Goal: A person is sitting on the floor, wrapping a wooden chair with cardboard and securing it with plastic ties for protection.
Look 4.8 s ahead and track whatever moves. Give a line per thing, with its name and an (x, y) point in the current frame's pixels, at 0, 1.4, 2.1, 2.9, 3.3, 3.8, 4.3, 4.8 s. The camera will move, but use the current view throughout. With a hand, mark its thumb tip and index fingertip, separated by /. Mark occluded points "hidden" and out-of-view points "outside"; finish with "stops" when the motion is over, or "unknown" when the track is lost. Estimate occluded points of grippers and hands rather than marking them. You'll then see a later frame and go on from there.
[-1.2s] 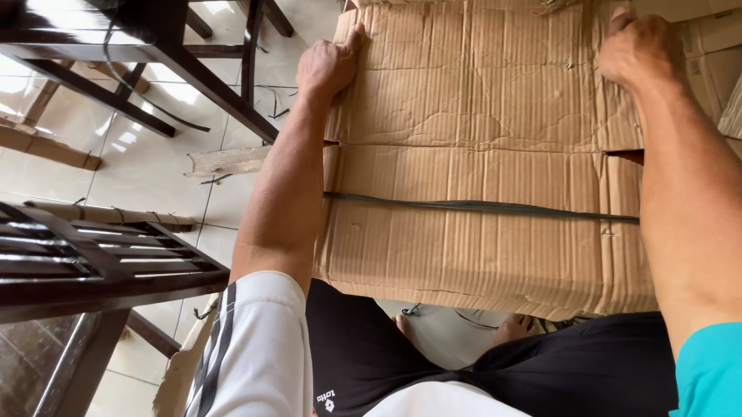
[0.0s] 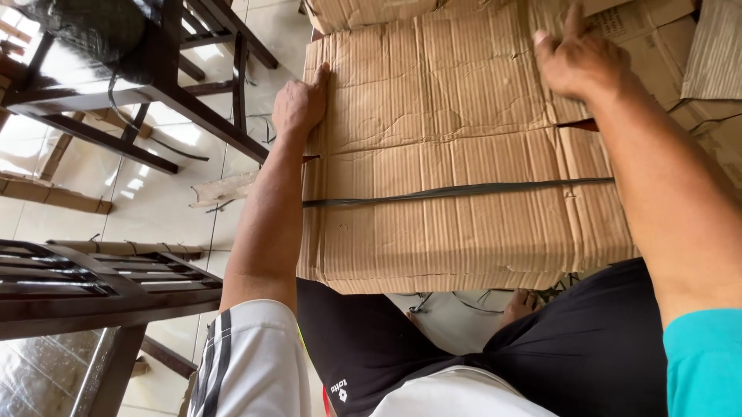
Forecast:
wooden chair wrapped in cardboard: (446, 139) (458, 167) (441, 144) (439, 109) (443, 82) (427, 61) (426, 63) (431, 66)
left hand: (326, 60)/(313, 107) (510, 204)/(498, 139) (282, 265)/(256, 255) (276, 182)/(287, 169) (275, 163)/(301, 148) (277, 119)/(317, 127) (291, 156)/(316, 157) (303, 167)/(315, 167)
right hand: (536, 28)/(578, 2) (565, 74)/(589, 37) (617, 164)/(578, 165) (548, 213)/(558, 183) (551, 141)/(564, 147) (568, 91)/(570, 81) (554, 109)/(562, 93) (536, 132)/(551, 130)

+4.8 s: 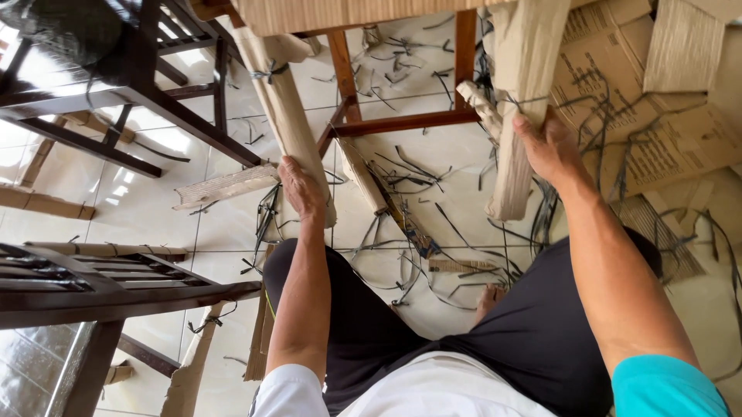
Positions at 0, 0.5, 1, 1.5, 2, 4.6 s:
wooden chair wrapped in cardboard: (400, 58) (369, 72) (360, 82) (366, 82) (362, 69) (400, 30)
left hand: (282, 159)/(295, 160) (292, 175)/(314, 182) (290, 179)/(303, 182) (293, 167)/(315, 176) (292, 166)/(306, 178) outside
right hand: (500, 117)/(516, 117) (527, 157)/(533, 155) (605, 147)/(595, 144) (588, 183)/(590, 182) (578, 206)/(594, 203) outside

